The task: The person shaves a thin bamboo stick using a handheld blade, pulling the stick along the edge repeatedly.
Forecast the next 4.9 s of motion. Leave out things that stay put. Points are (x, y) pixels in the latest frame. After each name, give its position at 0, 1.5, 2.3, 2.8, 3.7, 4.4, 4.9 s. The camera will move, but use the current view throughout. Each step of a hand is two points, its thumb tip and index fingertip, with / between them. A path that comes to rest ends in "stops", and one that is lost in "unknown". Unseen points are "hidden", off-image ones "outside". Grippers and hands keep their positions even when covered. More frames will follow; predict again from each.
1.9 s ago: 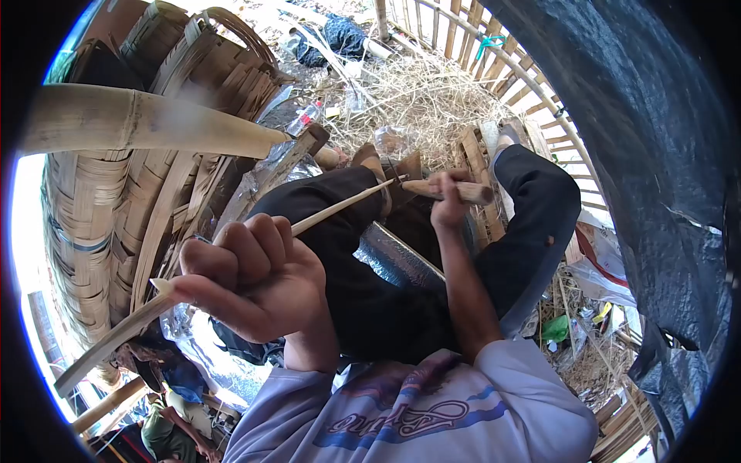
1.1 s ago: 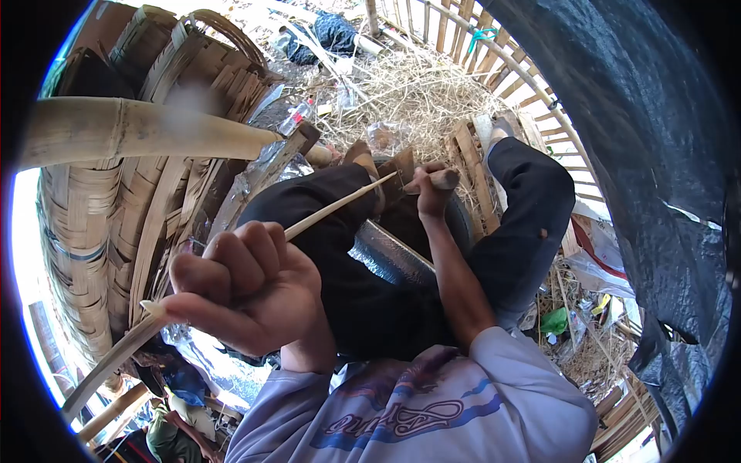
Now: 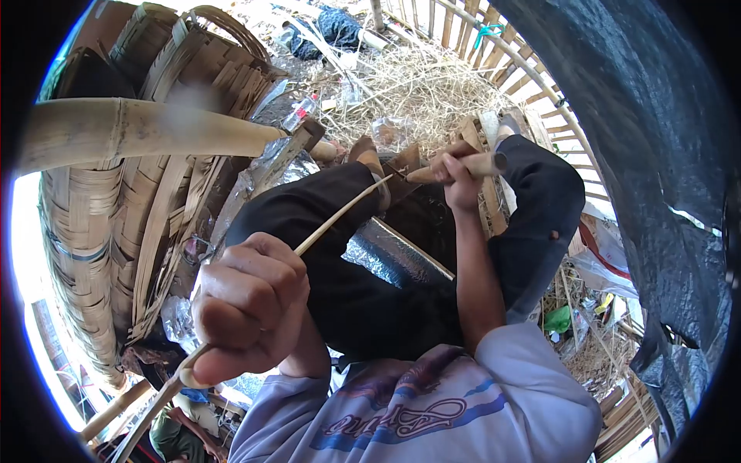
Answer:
thin tapered bamboo stick: (304, 245) (300, 252) (327, 244) (321, 244) (316, 233) (320, 231) (311, 231)
knife with long wooden handle: (440, 172) (445, 248) (447, 202) (446, 198) (445, 199) (447, 197) (434, 183)
left hand: (192, 384)/(247, 330) (188, 368)/(240, 324) (204, 380)/(258, 324) (202, 373)/(257, 323) (183, 352)/(245, 316) (190, 363)/(251, 318) (181, 352)/(239, 313)
right hand: (445, 153)/(445, 155) (491, 259)/(489, 257) (445, 186)/(447, 193) (443, 179)/(445, 185) (453, 188)/(455, 194) (452, 187)/(452, 192) (432, 170)/(434, 178)

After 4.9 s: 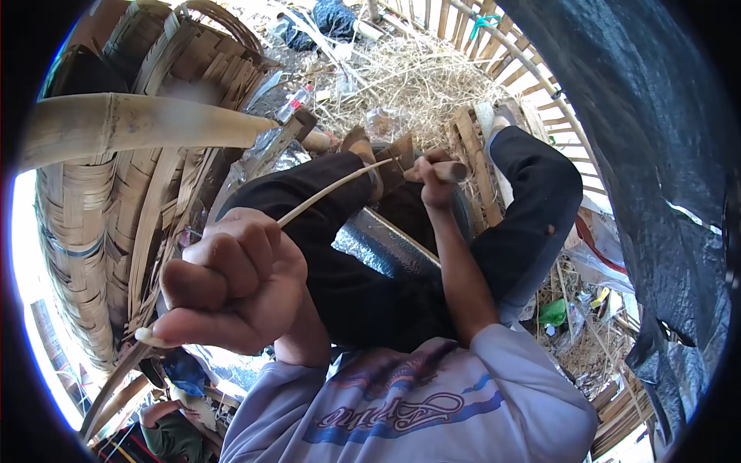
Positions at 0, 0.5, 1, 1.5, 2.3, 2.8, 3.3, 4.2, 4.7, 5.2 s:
thin tapered bamboo stick: (287, 218) (284, 222) (284, 225) (283, 214) (268, 225) (288, 222) (297, 218) (287, 221) (315, 225) (324, 231)
knife with long wooden handle: (425, 172) (431, 168) (424, 167) (426, 163) (429, 251) (433, 216) (455, 232) (436, 225) (459, 221) (468, 252)
left hand: (158, 340)/(217, 302) (158, 341)/(217, 303) (164, 350)/(220, 311) (155, 340)/(216, 300) (141, 321)/(200, 292) (148, 327)/(214, 298) (161, 342)/(227, 304) (137, 306)/(211, 284) (181, 365)/(245, 312) (210, 406)/(267, 327)
right hand: (424, 159)/(425, 167) (431, 151)/(433, 155) (418, 155)/(421, 159) (419, 148)/(424, 152) (515, 321)/(511, 302) (437, 237)/(439, 225) (539, 293)/(529, 278) (426, 243)/(434, 234) (510, 250)/(500, 241) (565, 334)/(556, 317)

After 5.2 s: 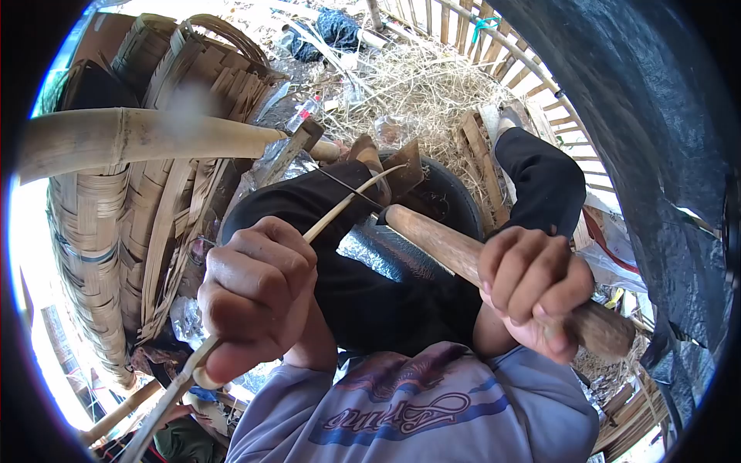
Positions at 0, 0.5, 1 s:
thin tapered bamboo stick: (313, 233) (316, 241) (332, 261)
knife with long wooden handle: (455, 251) (464, 228) (466, 225)
left hand: (203, 386)/(262, 320) (222, 407)/(271, 333) (243, 426)/(272, 347)
right hand: (556, 333)/(548, 316) (509, 278)/(511, 260) (504, 263)/(506, 248)

